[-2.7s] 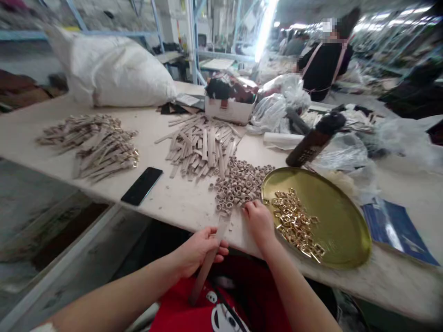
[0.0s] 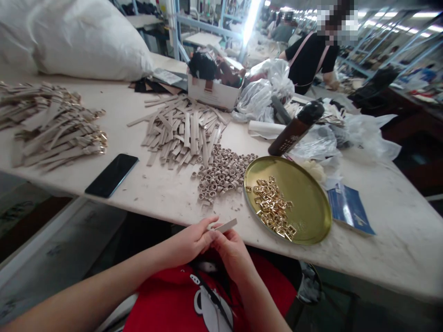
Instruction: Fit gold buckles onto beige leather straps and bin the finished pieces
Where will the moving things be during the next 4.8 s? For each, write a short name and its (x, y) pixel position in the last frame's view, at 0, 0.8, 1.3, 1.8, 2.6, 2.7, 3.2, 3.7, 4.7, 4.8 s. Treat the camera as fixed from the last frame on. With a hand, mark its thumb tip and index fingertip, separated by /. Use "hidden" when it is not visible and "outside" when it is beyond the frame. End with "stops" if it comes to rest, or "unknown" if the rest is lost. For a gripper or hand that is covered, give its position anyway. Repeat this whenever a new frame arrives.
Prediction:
beige leather strap: (211, 236) (205, 220) (207, 220) (202, 224) (207, 226) (207, 228) (202, 238) (203, 226) (203, 228) (203, 231)
gold buckle: hidden (249, 185) (221, 218) (214, 223) (214, 219) (212, 222) (209, 234) hidden hidden hidden
left hand: (217, 231)/(220, 218) (214, 212)/(213, 221) (218, 221)/(213, 226) (212, 224)/(209, 230) (212, 230)/(213, 231) (213, 230)/(212, 235) (210, 240)/(205, 248) (210, 226)/(210, 226) (211, 228)/(208, 236) (211, 234)/(216, 229)
right hand: (216, 233)/(213, 228) (251, 188)/(249, 191) (217, 224)/(216, 220) (217, 222)/(218, 218) (216, 224)/(216, 223) (216, 227)/(217, 229) (212, 242)/(212, 243) (221, 212)/(214, 220) (216, 224)/(216, 220) (218, 227)/(219, 225)

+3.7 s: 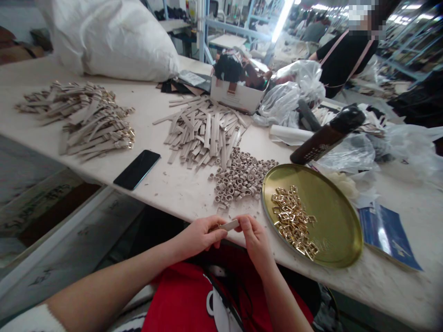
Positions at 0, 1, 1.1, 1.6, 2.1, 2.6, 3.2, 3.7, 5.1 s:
beige leather strap: (221, 230) (220, 231) (221, 233) (220, 231) (222, 235) (223, 240) (216, 258) (216, 268) (216, 272)
gold buckle: hidden hidden hidden (237, 246) (245, 231) (249, 237) (246, 261) (241, 271) (239, 277)
small beige leather loop: hidden (231, 232) (231, 235) (228, 240) (231, 237) (230, 239) (224, 261) (222, 270) (221, 277)
left hand: (229, 232)/(227, 231) (230, 234)/(225, 241) (230, 240)/(234, 235) (231, 242)/(227, 232) (234, 237)/(227, 238) (234, 239)/(233, 241) (228, 267)/(217, 277) (227, 270)/(214, 280) (226, 277)/(212, 289)
right hand: (240, 218)/(232, 225) (236, 230)/(235, 226) (237, 234)/(237, 231) (235, 240)/(227, 235) (237, 230)/(238, 234) (238, 232)/(238, 235) (232, 257)/(233, 257) (229, 267)/(227, 268) (229, 270)/(223, 262)

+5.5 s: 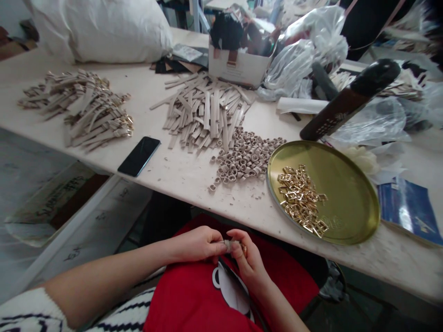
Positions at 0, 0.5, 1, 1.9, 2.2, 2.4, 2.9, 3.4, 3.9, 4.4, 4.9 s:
beige leather strap: (224, 246) (223, 247) (233, 214) (232, 198) stops
beige leather strap: hidden hidden hidden hidden hidden (161, 162) (215, 243) (217, 221) (213, 222) (209, 236) (215, 221)
gold buckle: (244, 249) (244, 250) hidden hidden hidden hidden hidden (261, 205) stops
small beige leather loop: (227, 246) (228, 246) (249, 216) hidden hidden hidden hidden (252, 201) stops
small beige leather loop: hidden hidden hidden hidden hidden hidden hidden hidden (260, 178) (245, 208) (245, 214)
left hand: (232, 247)/(222, 258) (234, 254)/(225, 261) (208, 208)/(209, 199) (168, 145)/(162, 141) (170, 146)/(167, 146) (162, 179)/(167, 177) (225, 243)/(224, 243) (235, 207)/(237, 206) (230, 210)/(235, 207) (231, 218)/(237, 221) (223, 220)/(222, 227)
right hand: (234, 243)/(228, 236) (234, 247)/(229, 235) (252, 215)/(250, 213) (245, 208)/(251, 196) (246, 208)/(252, 196) (247, 209)/(256, 197) (243, 212)/(243, 207) (271, 178)/(270, 176) (259, 180)/(261, 182) (250, 203)/(241, 204) (247, 215)/(243, 211)

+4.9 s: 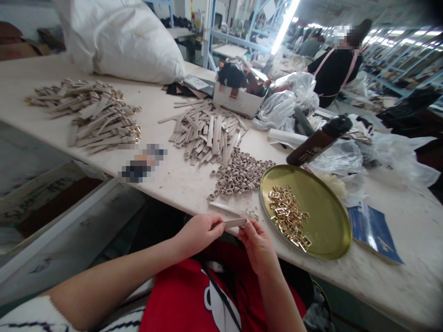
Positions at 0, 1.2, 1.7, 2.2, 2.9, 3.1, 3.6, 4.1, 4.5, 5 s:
beige leather strap: (217, 228) (219, 212) (217, 214) (208, 223) (221, 221) (225, 220) (227, 226) (223, 235) (223, 236) (225, 228)
gold buckle: hidden hidden (266, 193) (232, 221) (235, 217) (234, 217) (234, 222) (229, 230) (227, 232) (229, 226)
left hand: (225, 226)/(223, 234) (231, 210)/(229, 220) (232, 209)/(227, 218) (228, 219)/(227, 224) (232, 219)/(227, 229) (233, 220)/(230, 228) (236, 225)/(232, 233) (228, 235)/(225, 241) (231, 235)/(225, 242) (234, 232)/(224, 238)
right hand: (246, 223)/(242, 220) (270, 199)/(267, 200) (268, 193)/(267, 197) (238, 225)/(233, 214) (239, 216)/(238, 213) (239, 217)/(239, 217) (242, 221)/(238, 226) (238, 227)/(232, 234) (235, 231)/(232, 233) (233, 230)/(234, 231)

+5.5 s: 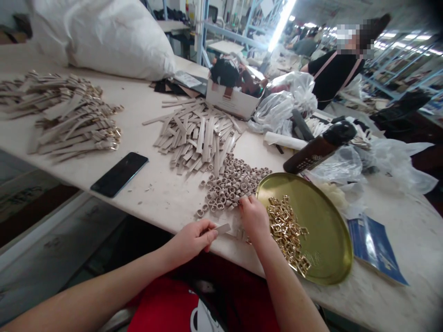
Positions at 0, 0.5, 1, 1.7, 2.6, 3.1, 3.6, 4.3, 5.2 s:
beige leather strap: (206, 234) (212, 239) (210, 264) (213, 264) (212, 281) (209, 302) (219, 273) (223, 233) (227, 237)
beige leather strap: hidden hidden hidden hidden hidden hidden hidden (193, 164) (218, 275)
gold buckle: hidden hidden hidden (239, 252) (238, 275) (237, 285) (240, 266) hidden hidden
small beige leather loop: (240, 201) (237, 231) (222, 263) (225, 265) (222, 282) (218, 299) (227, 272) hidden hidden
left hand: (218, 233)/(218, 239) (227, 234)/(222, 245) (220, 266)/(222, 255) (223, 274)/(217, 268) (223, 285)/(221, 280) (219, 310)/(212, 310) (227, 277)/(217, 282) (191, 167)/(192, 168) (196, 311)/(206, 302)
right hand: (242, 205)/(239, 206) (239, 231)/(238, 230) (238, 264)/(228, 260) (231, 264)/(228, 264) (227, 278)/(226, 280) (225, 294)/(221, 293) (234, 274)/(228, 265) (234, 230)/(241, 217) (243, 250)/(236, 258)

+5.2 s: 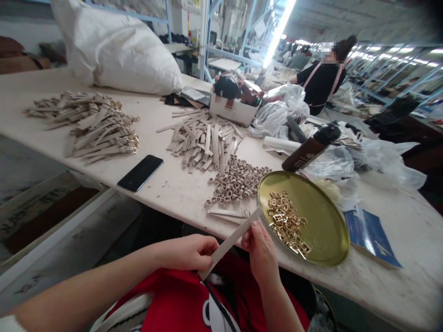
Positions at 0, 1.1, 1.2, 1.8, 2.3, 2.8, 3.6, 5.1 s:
beige leather strap: (230, 243) (213, 229) (212, 231) (217, 232) (229, 220) (227, 217) (219, 240) (229, 233)
gold buckle: hidden hidden hidden hidden hidden (274, 193) (237, 236) (230, 230)
small beige leather loop: hidden (245, 192) (245, 195) (241, 224) (251, 214) hidden hidden hidden
left hand: (215, 267)/(222, 263) (225, 219)/(228, 219) (224, 220)/(227, 221) (225, 232)/(221, 241) (238, 218)/(235, 226) (235, 214)/(231, 220) (240, 233)/(235, 238) (235, 234)/(230, 241)
right hand: (249, 223)/(244, 232) (247, 194)/(246, 194) (247, 195)/(248, 197) (241, 225)/(240, 222) (256, 215)/(253, 215) (276, 200)/(274, 203) (237, 241)/(237, 246) (238, 232)/(235, 235)

